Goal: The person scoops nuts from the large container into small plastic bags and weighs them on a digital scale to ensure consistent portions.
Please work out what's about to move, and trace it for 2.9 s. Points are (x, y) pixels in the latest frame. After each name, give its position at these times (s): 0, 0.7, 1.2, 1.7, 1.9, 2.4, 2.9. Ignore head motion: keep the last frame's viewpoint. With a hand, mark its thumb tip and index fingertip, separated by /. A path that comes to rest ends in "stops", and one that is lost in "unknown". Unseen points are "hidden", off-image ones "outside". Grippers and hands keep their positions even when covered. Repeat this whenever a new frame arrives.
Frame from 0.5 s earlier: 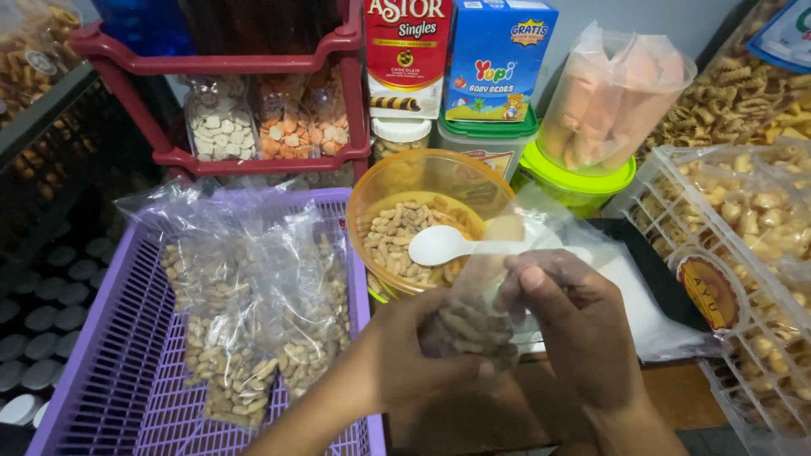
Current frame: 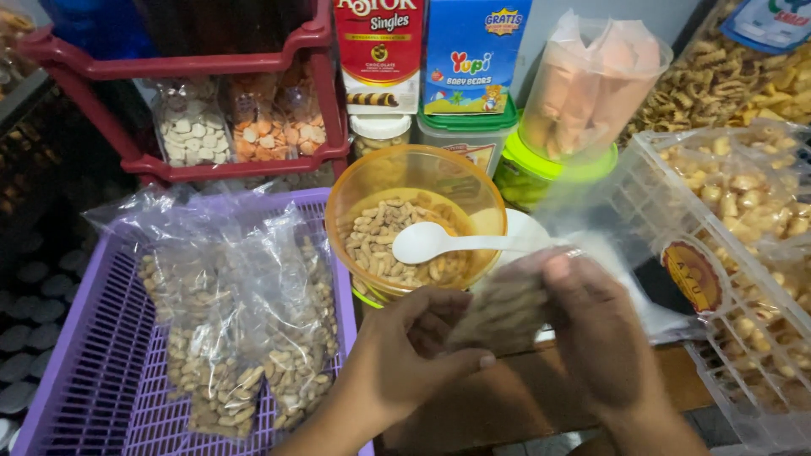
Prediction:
small clear plastic bag of nuts: (513, 298) (533, 250) (508, 241) stops
left hand: (490, 360)/(475, 309) (450, 378)/(451, 339) (446, 373)/(449, 344) (439, 367)/(449, 342) (437, 366)/(448, 339) (433, 361)/(442, 334) (433, 363)/(441, 338)
right hand: (551, 263)/(511, 272) (558, 216)/(546, 219) (529, 215)/(535, 212) (559, 213)/(555, 205) (572, 219)/(567, 213) (547, 223)/(544, 217) (528, 221)/(541, 218)

